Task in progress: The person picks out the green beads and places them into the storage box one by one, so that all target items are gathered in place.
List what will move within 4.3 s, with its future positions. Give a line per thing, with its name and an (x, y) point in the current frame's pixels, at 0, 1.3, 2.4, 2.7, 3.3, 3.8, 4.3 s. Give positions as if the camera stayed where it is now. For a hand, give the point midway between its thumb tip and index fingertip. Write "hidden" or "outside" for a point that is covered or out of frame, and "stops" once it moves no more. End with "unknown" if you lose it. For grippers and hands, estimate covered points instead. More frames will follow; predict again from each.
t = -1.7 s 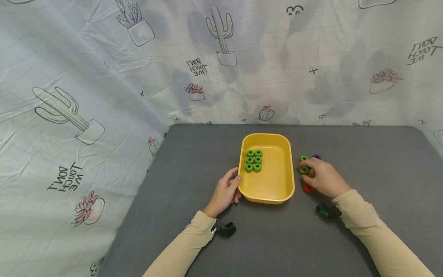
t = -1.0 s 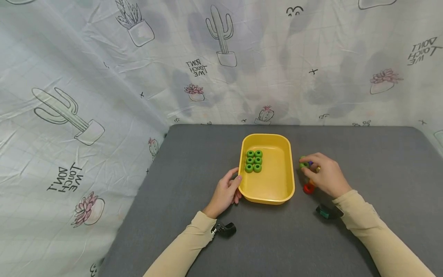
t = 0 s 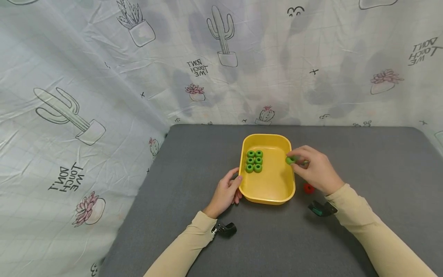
green ring bead: (290, 160) (252, 168) (249, 174) stops
right hand: (288, 162) (251, 170) (247, 176) (250, 171) (260, 159) (274, 156) (292, 151)

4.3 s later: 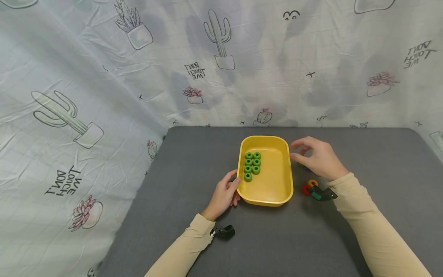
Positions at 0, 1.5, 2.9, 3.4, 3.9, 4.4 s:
green ring bead: hidden (301, 161) (296, 154) (285, 157) (268, 164) (258, 168)
right hand: (290, 152) (297, 162) (292, 154) (282, 159) (265, 166) (256, 171)

